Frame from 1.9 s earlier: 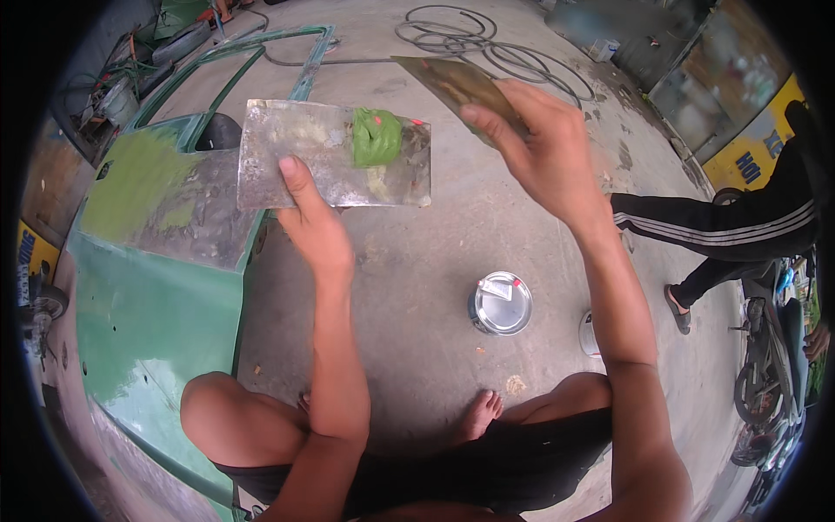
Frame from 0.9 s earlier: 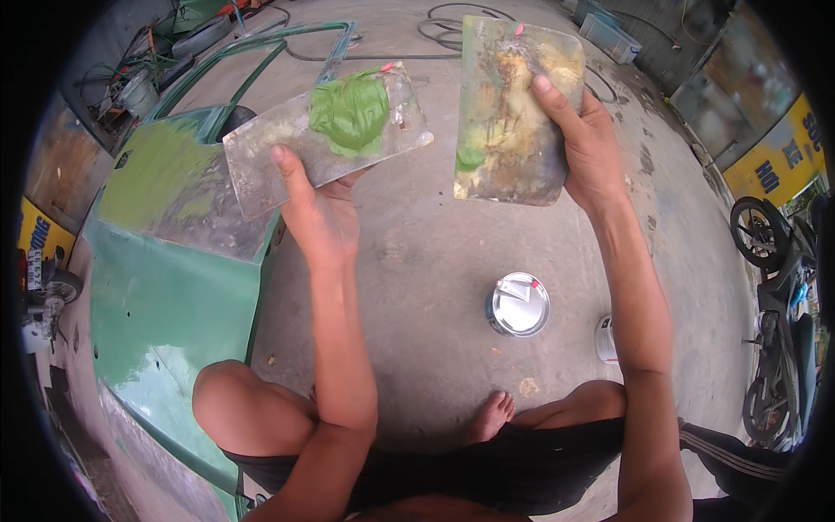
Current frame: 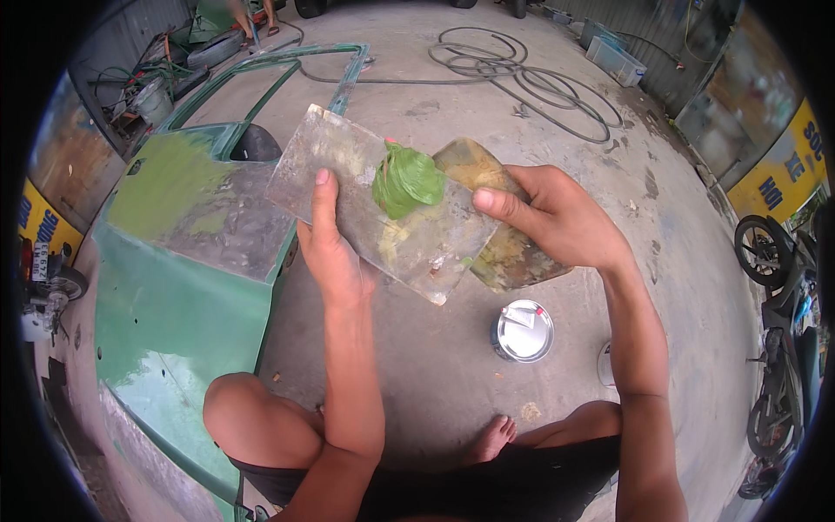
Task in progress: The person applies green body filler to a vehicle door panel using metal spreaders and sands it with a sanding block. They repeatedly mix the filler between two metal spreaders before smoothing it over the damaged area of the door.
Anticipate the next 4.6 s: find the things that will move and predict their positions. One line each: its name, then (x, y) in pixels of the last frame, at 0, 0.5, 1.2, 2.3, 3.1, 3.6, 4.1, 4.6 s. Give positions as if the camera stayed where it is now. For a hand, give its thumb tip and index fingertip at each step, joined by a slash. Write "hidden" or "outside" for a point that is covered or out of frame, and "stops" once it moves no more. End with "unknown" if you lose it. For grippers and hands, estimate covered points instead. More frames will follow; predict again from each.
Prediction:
gray metal spreader: (382, 204) (361, 180) (395, 199) (369, 179) (397, 188) (408, 168) (406, 203) (357, 190)
yellow-stained metal spreader: (502, 215) (433, 156) (444, 115) (503, 147) (498, 131) (500, 154) (483, 143) (448, 135)
lump of green body filler: (407, 181) (403, 176) (412, 183) (406, 159) (416, 165) (460, 148) (433, 164) (396, 172)
left hand: (325, 166)/(334, 145) (303, 203)/(316, 172) (322, 161)/(348, 151) (321, 173)/(331, 151) (312, 166)/(353, 148) (424, 184)/(412, 162) (353, 172)/(362, 152) (314, 206)/(322, 177)
right hand: (485, 179)/(486, 176) (451, 181)/(439, 148) (460, 149)/(460, 133) (488, 173)/(492, 162) (505, 135)/(502, 122) (527, 119)/(518, 118) (526, 119)/(514, 116) (452, 182)/(445, 158)

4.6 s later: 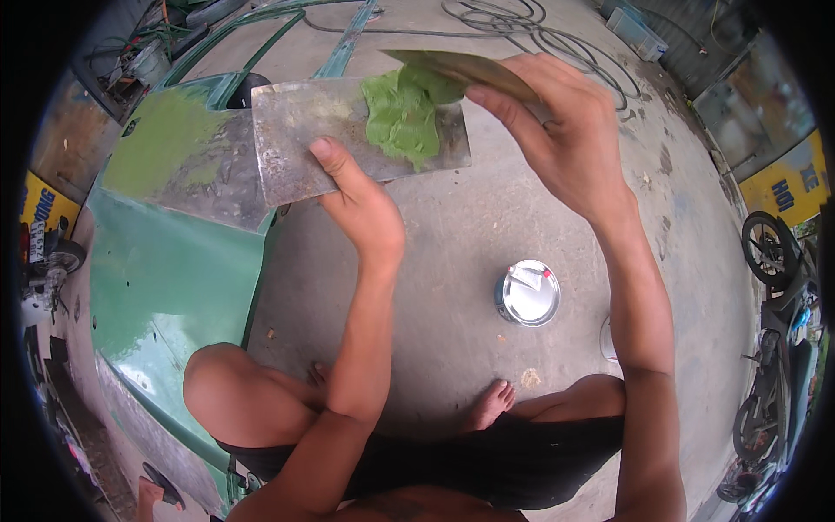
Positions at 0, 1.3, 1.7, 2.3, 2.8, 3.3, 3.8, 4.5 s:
gray metal spreader: (360, 134) (394, 115) (440, 158) (358, 121) (376, 115) (355, 108) (438, 147) (366, 130)
yellow-stained metal spreader: (467, 76) (512, 128) (616, 71) (482, 99) (502, 76) (542, 118) (603, 76) (465, 109)
lump of green body filler: (404, 114) (451, 104) (582, 36) (405, 114) (425, 109) (364, 93) (576, 38) (404, 123)
left hand: (310, 149)/(322, 122) (421, 126)/(426, 112) (382, 130)/(409, 92) (297, 132)/(335, 119) (325, 112)/(353, 107) (295, 121)/(330, 92) (408, 123)/(422, 106) (302, 143)/(347, 129)
right hand: (469, 127)/(463, 100) (541, 88)/(525, 90) (678, 52)/(651, 37) (466, 142)/(459, 110) (492, 99)/(487, 68) (550, 88)/(535, 95) (680, 53)/(647, 29) (458, 148)/(452, 131)

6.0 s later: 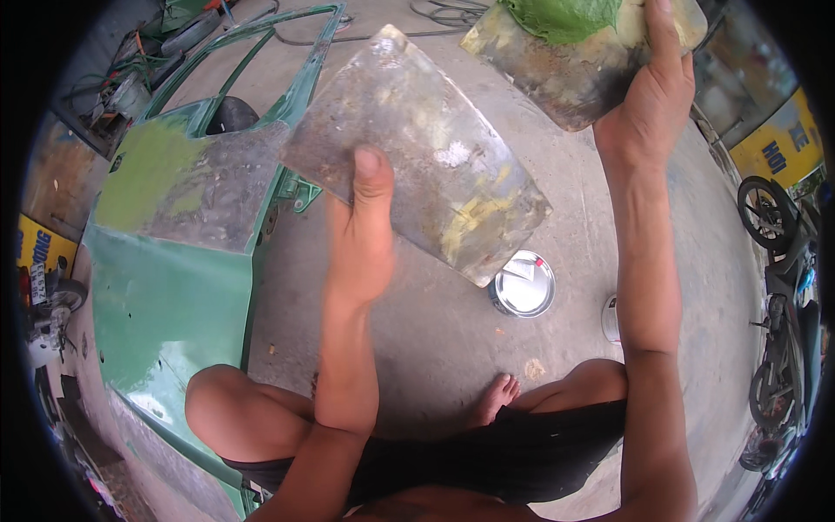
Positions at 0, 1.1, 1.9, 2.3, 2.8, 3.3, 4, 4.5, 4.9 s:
gray metal spreader: (415, 154) (401, 148) (416, 160) (354, 144) (339, 158) (395, 146) (416, 155) (351, 147) (345, 159)
yellow-stained metal spreader: (583, 50) (422, 39) (604, 44) (491, 108) (381, 166) (436, 39) (559, 60) (441, 113) (393, 180)
lump of green body filler: (561, 13) (410, 118) (571, 5) (377, 120) (359, 153) (405, 107) (529, 27) (384, 132) (371, 152)
left hand: (377, 153)/(403, 123) (294, 128)/(331, 105) (347, 140)/(388, 106) (276, 136)/(304, 112) (278, 163)/(317, 137) (316, 128)/(350, 109) (388, 151)/(406, 116) (309, 142)/(314, 124) (298, 161)/(304, 133)
right hand: outside (434, 72)/(429, 33) (680, 14)/outside (490, 114)/(495, 101) (402, 180)/(394, 159) (450, 61)/(446, 37) outside (451, 138)/(452, 110) (418, 196)/(406, 170)

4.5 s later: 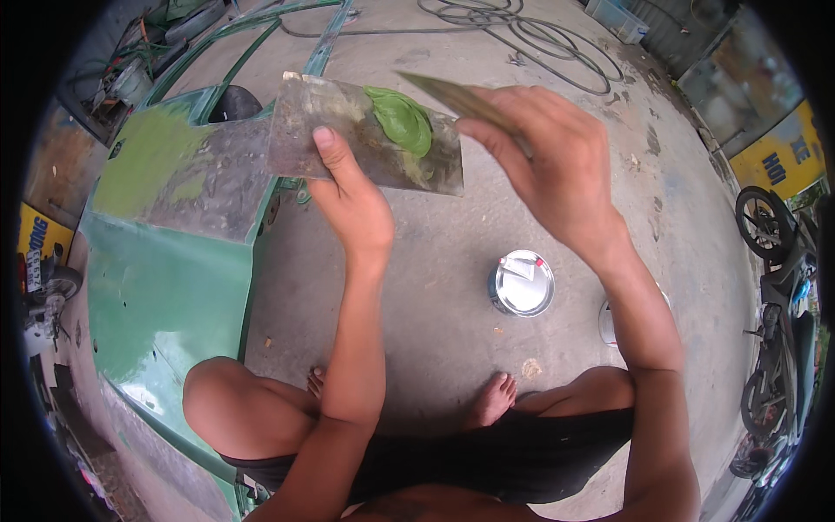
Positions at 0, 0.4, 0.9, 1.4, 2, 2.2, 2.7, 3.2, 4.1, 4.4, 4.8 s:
gray metal spreader: (365, 134) (359, 147) (408, 147) (332, 120) (399, 158) (376, 135) (365, 129) (327, 113) (366, 141) (365, 153) (386, 136)
yellow-stained metal spreader: (463, 104) (411, 169) (491, 46) (487, 135) (511, 143) (452, 113) (483, 65) (522, 112) (413, 171) (417, 164) (475, 100)
lump of green body filler: (401, 121) (389, 140) (445, 133) (389, 80) (416, 126) (410, 118) (416, 109) (338, 86) (401, 126) (397, 148) (431, 132)
left hand: (324, 126)/(327, 110) (313, 144)/(317, 118) (345, 120)/(363, 103) (334, 121)/(334, 92) (334, 122)/(345, 102) (346, 125)/(355, 110) (309, 132)/(328, 126) (264, 132)/(292, 100) (315, 147)/(346, 121) (307, 160)/(334, 128) (323, 136)/(336, 115)
right hand: (473, 130)/(474, 102) (435, 188)/(425, 160) (496, 120)/(491, 39) (515, 83)/(501, 88) (493, 138)/(501, 129) (462, 140)/(461, 110) (484, 78)/(483, 35) (553, 66)/(528, 75) (435, 174)/(428, 137) (430, 183)/(422, 155) (472, 116)/(467, 87)

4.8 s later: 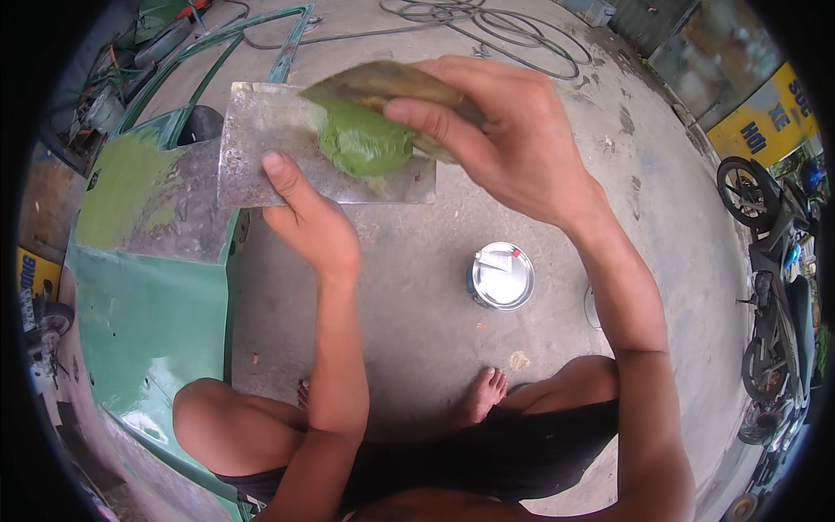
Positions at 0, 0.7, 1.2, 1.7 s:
gray metal spreader: (326, 147) (301, 133) (355, 170) (303, 147)
yellow-stained metal spreader: (398, 99) (451, 125) (448, 133) (388, 92)
lump of green body filler: (364, 138) (354, 88) (368, 136) (341, 133)
left hand: (260, 157)/(279, 132) (311, 140)/(318, 114) (280, 137)/(295, 115) (246, 165)/(275, 145)
right hand: (396, 116)/(389, 87) (468, 72)/(463, 77) (455, 76)/(457, 72) (401, 121)/(397, 94)

